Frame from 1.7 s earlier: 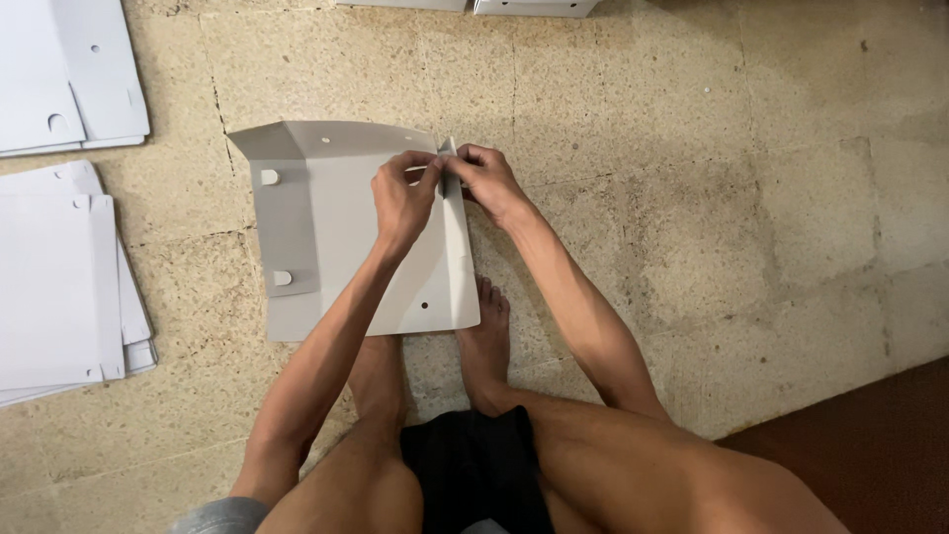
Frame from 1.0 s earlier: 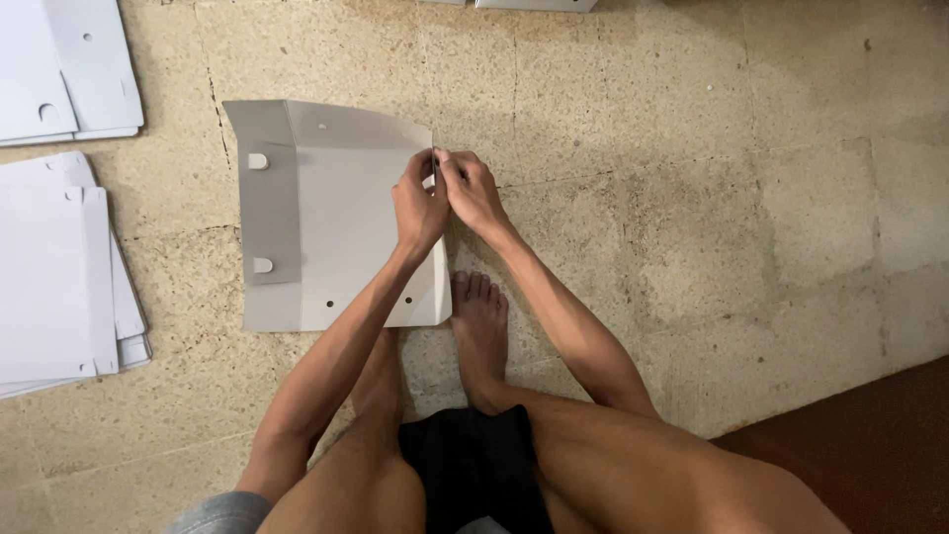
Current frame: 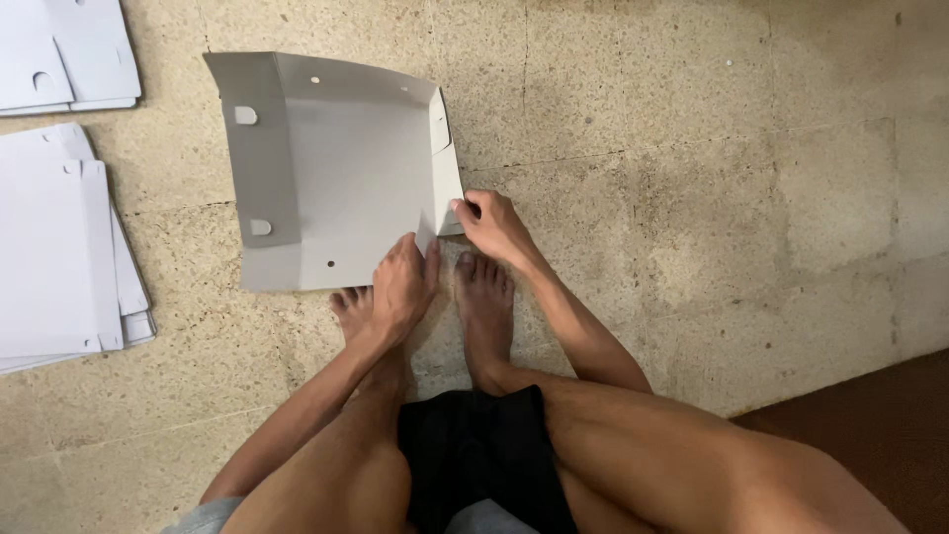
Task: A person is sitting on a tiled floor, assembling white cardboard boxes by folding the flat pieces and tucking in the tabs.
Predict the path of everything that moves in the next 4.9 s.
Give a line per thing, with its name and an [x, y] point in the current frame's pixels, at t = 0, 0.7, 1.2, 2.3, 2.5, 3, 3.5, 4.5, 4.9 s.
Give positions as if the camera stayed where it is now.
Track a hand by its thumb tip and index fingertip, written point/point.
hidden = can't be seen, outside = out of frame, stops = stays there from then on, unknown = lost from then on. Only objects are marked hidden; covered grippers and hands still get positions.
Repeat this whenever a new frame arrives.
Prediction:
white cardboard box: [344, 175] [344, 147] [341, 152] [337, 142] [373, 136] [403, 151] [412, 146] [405, 164] [397, 163]
left hand: [439, 246]/[425, 260] [425, 209]/[424, 211] [435, 211]/[429, 216] [411, 240]/[417, 229] [383, 261]/[398, 252] [344, 160]/[282, 126] [316, 112]/[325, 80] [318, 70]/[321, 68] [315, 75]/[318, 67]
right hand: [454, 209]/[470, 229] [428, 207]/[434, 219] [423, 208]/[429, 220] [467, 173]/[467, 178] [483, 163]/[507, 142] [484, 135]/[492, 117] [500, 83]/[498, 58] [448, 86]/[452, 87] [444, 79]/[448, 81]

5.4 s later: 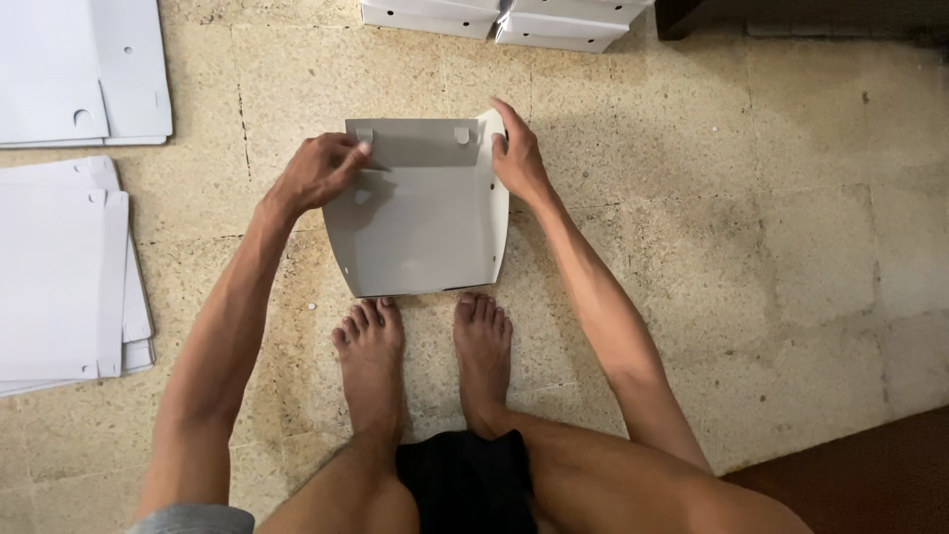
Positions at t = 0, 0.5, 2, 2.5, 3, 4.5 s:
white cardboard box: [418, 205] [420, 204] [405, 220] [405, 225] [410, 216] [374, 185]
left hand: [370, 146]/[371, 164] [435, 165]/[439, 112] [420, 141]/[429, 132] [360, 143]/[370, 137] [384, 128]/[378, 129] [445, 252]/[438, 247]
right hand: [496, 135]/[490, 97] [500, 142]/[493, 98] [460, 152]/[457, 159] [445, 153]/[457, 141] [449, 149]/[454, 150] [454, 240]/[452, 243]

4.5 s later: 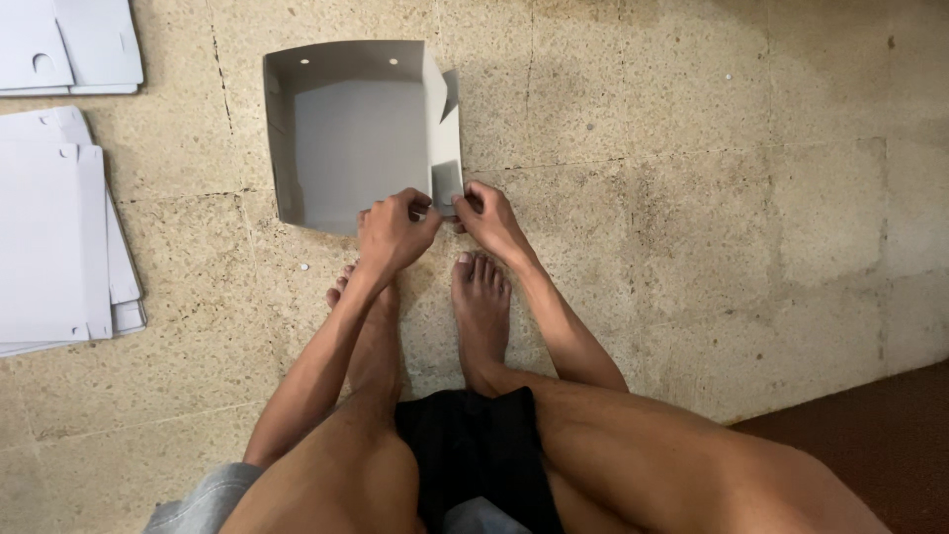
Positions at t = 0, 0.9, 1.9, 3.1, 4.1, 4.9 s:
white cardboard box: [360, 139] [344, 136] [318, 152] [335, 169] [332, 175] [330, 177]
left hand: [437, 212]/[431, 207] [423, 214]/[424, 198] [431, 208]/[423, 199] [393, 102]/[392, 105] [403, 113]/[398, 123] [390, 121]/[393, 127]
right hand: [447, 199]/[445, 202] [428, 196]/[437, 203] [421, 200]/[421, 217] [406, 101]/[409, 119] [405, 114]/[411, 128] [405, 116]/[414, 129]

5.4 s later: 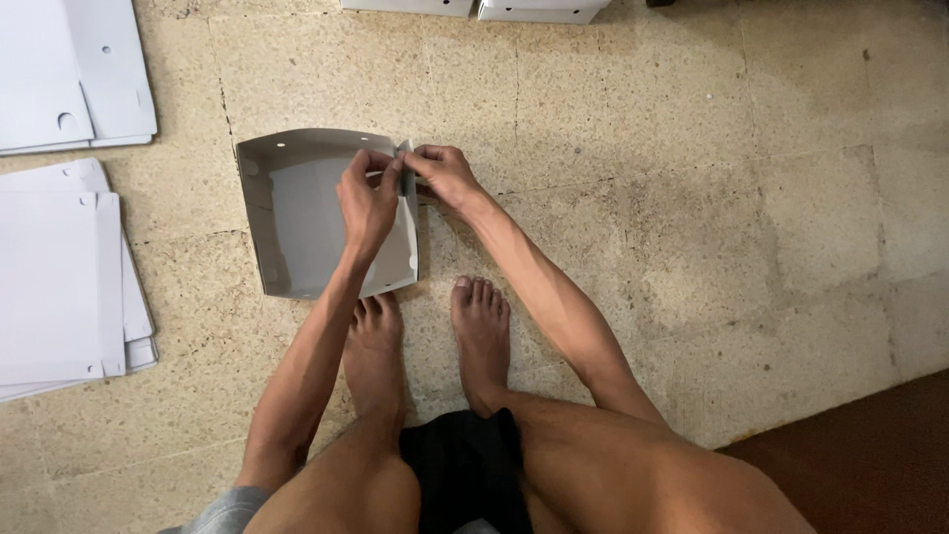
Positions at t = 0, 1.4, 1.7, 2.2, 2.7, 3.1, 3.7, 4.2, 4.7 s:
white cardboard box: [329, 212] [341, 162] [352, 138] [359, 138] [358, 141] [356, 141] [362, 146] [374, 149] [376, 150]
left hand: [397, 162]/[395, 164] [426, 188]/[432, 184] [415, 201]/[406, 181] [345, 222]/[300, 179] [331, 217]/[311, 181] [329, 216]/[311, 180] [257, 199]/[264, 169] [309, 110]/[278, 76] [311, 113]/[283, 82]
right hand: [394, 153]/[401, 164] [444, 158]/[442, 138] [436, 215]/[446, 157] [425, 200]/[434, 157] [426, 201]/[430, 165] [423, 199]/[426, 165] [460, 181]/[462, 149] [417, 106]/[429, 78] [418, 109]/[429, 82]

